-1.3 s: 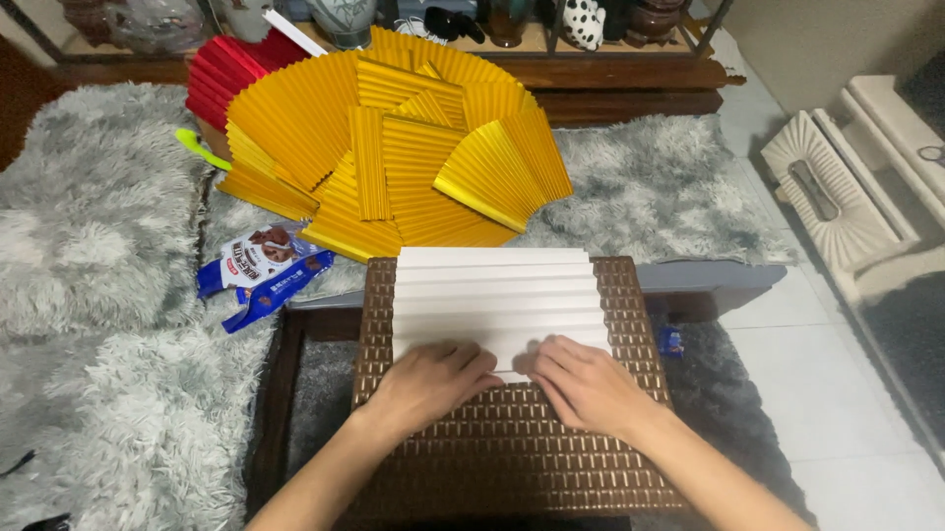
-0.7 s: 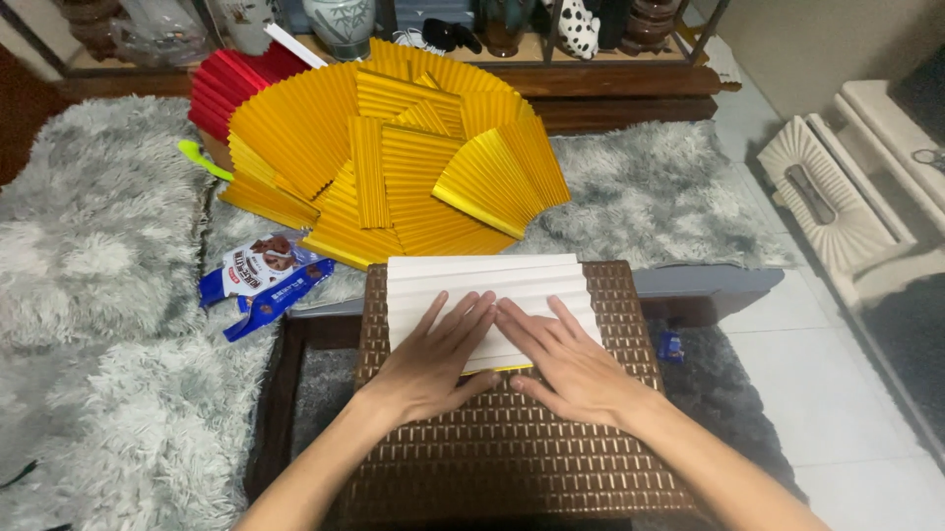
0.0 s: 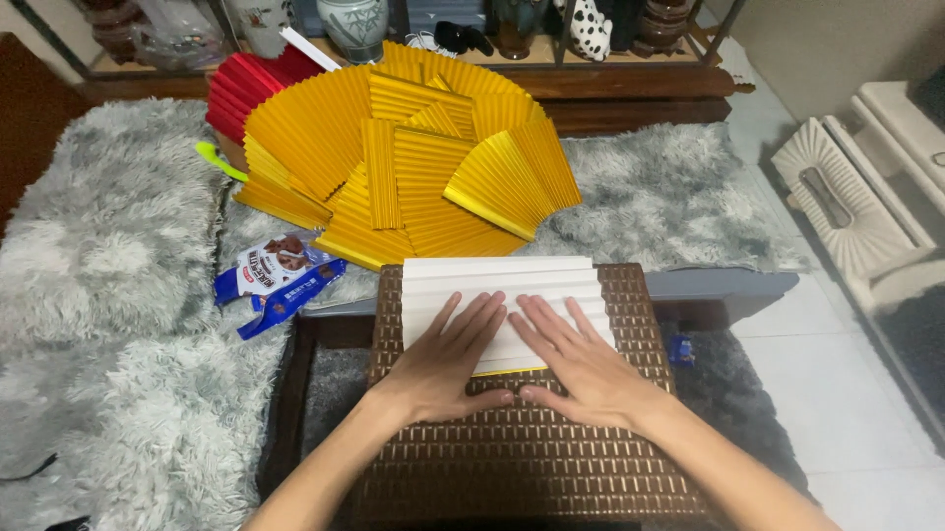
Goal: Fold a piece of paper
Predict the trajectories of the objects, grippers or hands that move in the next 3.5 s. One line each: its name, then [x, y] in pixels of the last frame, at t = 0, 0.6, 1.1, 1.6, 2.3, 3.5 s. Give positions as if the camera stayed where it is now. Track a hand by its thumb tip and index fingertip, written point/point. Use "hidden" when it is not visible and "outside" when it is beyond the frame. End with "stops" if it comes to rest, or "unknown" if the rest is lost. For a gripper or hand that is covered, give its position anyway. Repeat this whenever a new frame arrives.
white and gold pleated paper: [506, 313] [495, 314] [495, 316] [505, 314] [509, 308] [551, 225]
left hand: [522, 403]/[505, 317] [588, 429]/[592, 330] [495, 416]/[473, 328] [494, 421]/[484, 328] [519, 377]/[509, 320] [545, 378]/[534, 325]
right hand: [515, 396]/[506, 321] [524, 394]/[511, 335] [507, 411]/[516, 327] [468, 421]/[457, 342] [526, 361]/[530, 361] [559, 238]/[548, 251]

